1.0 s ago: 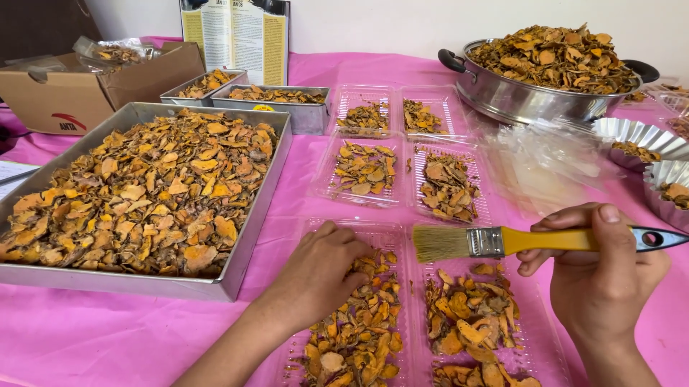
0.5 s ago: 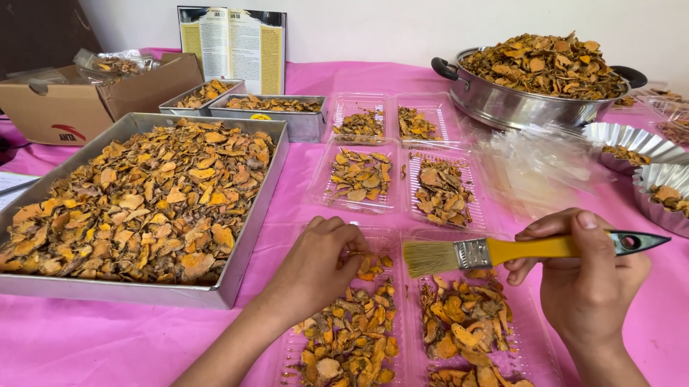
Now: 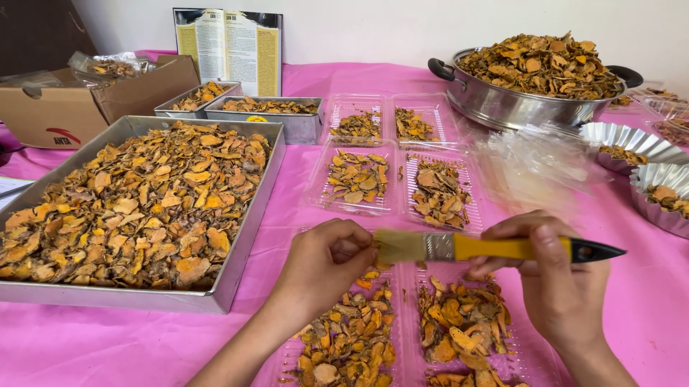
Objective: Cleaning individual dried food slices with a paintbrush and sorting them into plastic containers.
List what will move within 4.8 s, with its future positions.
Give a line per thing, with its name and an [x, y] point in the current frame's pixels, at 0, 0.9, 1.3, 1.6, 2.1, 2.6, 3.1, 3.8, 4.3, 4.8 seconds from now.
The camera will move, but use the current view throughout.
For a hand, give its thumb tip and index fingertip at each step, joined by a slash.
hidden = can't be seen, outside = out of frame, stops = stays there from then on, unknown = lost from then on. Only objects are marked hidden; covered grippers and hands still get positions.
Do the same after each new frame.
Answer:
yellow-handled paintbrush: [495, 248] [479, 263] [510, 234] [512, 240] [521, 239] [509, 262] [513, 242] [503, 243] [496, 253] [497, 251]
small dried orange slice: [376, 248] [371, 244] [384, 243] [382, 243] [385, 238] [375, 230] [373, 224] [391, 238] hidden hidden
left hand: [372, 254]/[373, 251] [365, 239]/[368, 234] [377, 240]/[378, 233] [376, 244]/[379, 233] [379, 235]/[380, 221] [373, 232]/[373, 217] [375, 226]/[373, 212] [391, 241]/[395, 230] [401, 281]/[410, 273] [389, 335]/[402, 313]
right hand: [537, 230]/[498, 234] [522, 237]/[480, 245] [552, 228]/[511, 230] [556, 228]/[512, 231] [570, 218]/[521, 231] [555, 227]/[509, 245] [561, 218]/[516, 228] [533, 213]/[499, 230] [516, 221]/[488, 242] [522, 217]/[491, 239]

